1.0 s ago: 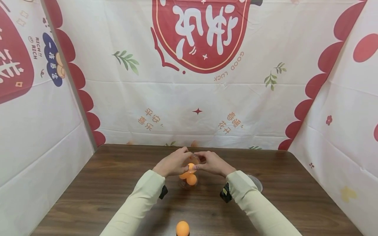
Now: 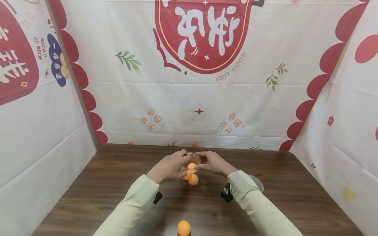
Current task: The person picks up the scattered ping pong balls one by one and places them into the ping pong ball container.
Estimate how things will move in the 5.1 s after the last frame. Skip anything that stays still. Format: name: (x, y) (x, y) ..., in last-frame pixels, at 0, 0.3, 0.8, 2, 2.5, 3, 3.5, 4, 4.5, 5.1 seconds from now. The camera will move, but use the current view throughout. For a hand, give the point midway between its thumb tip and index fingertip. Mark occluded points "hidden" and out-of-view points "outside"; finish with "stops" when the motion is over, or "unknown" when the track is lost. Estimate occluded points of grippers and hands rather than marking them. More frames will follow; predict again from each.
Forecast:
orange ping pong ball: (184, 228) (184, 228) (184, 228) (184, 228) (184, 228) (184, 229) (183, 229) (183, 229) (185, 219) (184, 195)
left hand: (195, 167) (195, 174) (197, 180) (205, 215) (203, 223) (196, 228) (194, 230) (193, 230) (194, 222) (194, 198)

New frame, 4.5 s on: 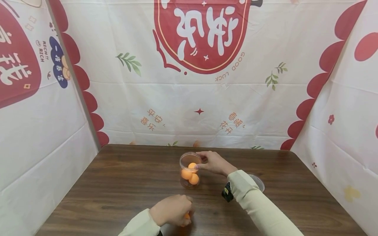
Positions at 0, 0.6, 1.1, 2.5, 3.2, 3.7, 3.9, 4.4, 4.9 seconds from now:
orange ping pong ball: (185, 218) (184, 194) (183, 183) (187, 156) (188, 158) (188, 160) (188, 160) stops
left hand: (195, 221) (194, 198) (193, 182) (198, 157) (198, 159) (198, 161) (198, 160) (197, 161) (190, 163)

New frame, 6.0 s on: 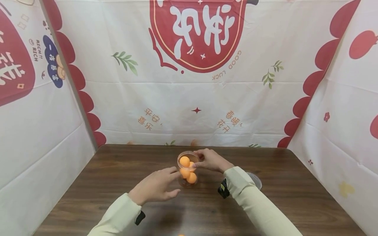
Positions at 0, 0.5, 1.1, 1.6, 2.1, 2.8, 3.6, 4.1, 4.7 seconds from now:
orange ping pong ball: hidden (181, 235) (181, 235) (181, 235) (182, 235) (182, 224) (180, 195) (178, 187) (176, 171)
left hand: (187, 185) (189, 203) (194, 226) outside outside (193, 227) (190, 197) (188, 189) (185, 174)

